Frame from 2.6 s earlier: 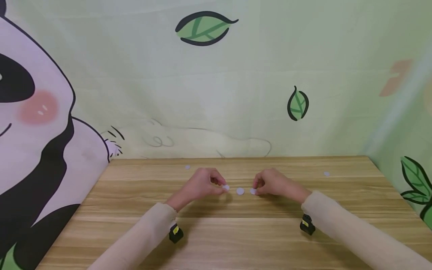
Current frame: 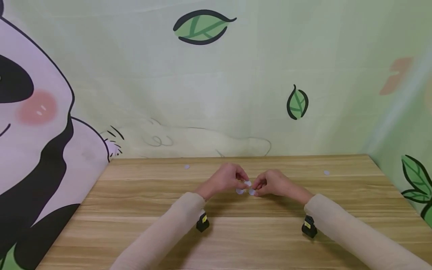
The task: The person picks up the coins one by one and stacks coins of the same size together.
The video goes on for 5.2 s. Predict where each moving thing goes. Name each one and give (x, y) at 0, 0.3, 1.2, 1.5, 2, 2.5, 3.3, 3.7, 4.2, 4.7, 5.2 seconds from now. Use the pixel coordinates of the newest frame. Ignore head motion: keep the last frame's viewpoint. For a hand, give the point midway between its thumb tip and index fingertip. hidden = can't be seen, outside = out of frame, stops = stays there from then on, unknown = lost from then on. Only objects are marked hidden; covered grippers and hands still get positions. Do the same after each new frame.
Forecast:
small silver coin: (248, 183) (250, 186) (252, 190) stops
right hand: (249, 187) (249, 187) (251, 187) (251, 188) (251, 188) (251, 188) (257, 182) (268, 176) (284, 170) (296, 164) (303, 162)

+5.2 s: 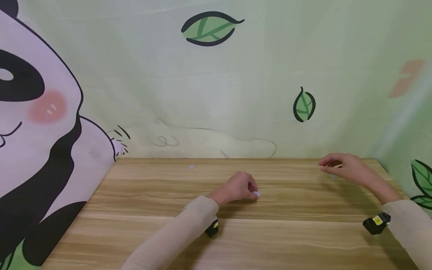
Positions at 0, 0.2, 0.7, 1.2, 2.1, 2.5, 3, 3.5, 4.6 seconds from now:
right hand: (309, 165) (310, 164) (316, 163) (320, 165) (322, 171) stops

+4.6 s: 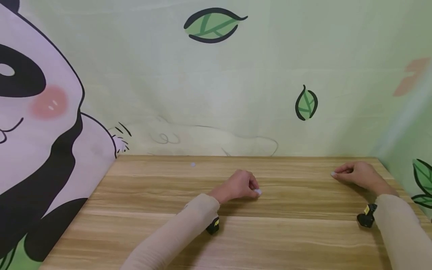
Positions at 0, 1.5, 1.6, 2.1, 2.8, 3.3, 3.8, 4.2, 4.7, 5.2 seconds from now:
small silver coin: (333, 174) (319, 181) (318, 181) (315, 182) (309, 184) (302, 186) (294, 189) (289, 191) (281, 197) (272, 195)
right hand: (322, 171) (309, 178) (308, 178) (304, 179) (300, 180) (293, 183) (285, 186) (280, 187) (273, 192) (265, 190)

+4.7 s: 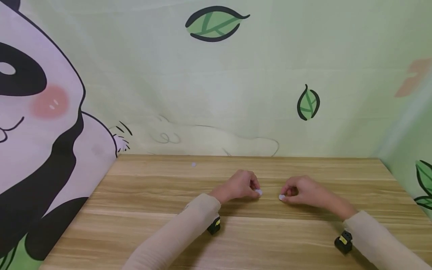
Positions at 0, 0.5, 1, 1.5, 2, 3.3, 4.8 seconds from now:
small silver coin: (282, 197) (273, 195) stops
left hand: (253, 189) (254, 188) (254, 188) (255, 188) (252, 188) (241, 174) (192, 161)
right hand: (274, 192) (266, 190) stops

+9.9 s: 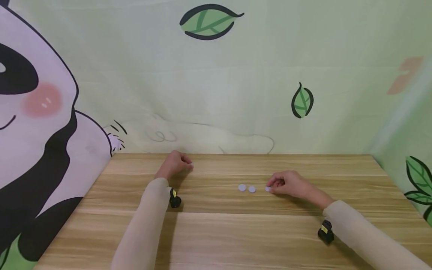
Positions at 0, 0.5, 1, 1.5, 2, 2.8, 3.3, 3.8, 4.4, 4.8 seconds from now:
small silver coin: (191, 165) (191, 165) (192, 165) (197, 164) (209, 165) (218, 166) (224, 168) (228, 170) (232, 171) (234, 173)
left hand: (192, 163) (192, 163) (192, 163) (197, 162) (207, 163) (217, 164) (222, 166) (226, 168) (229, 170) (231, 170)

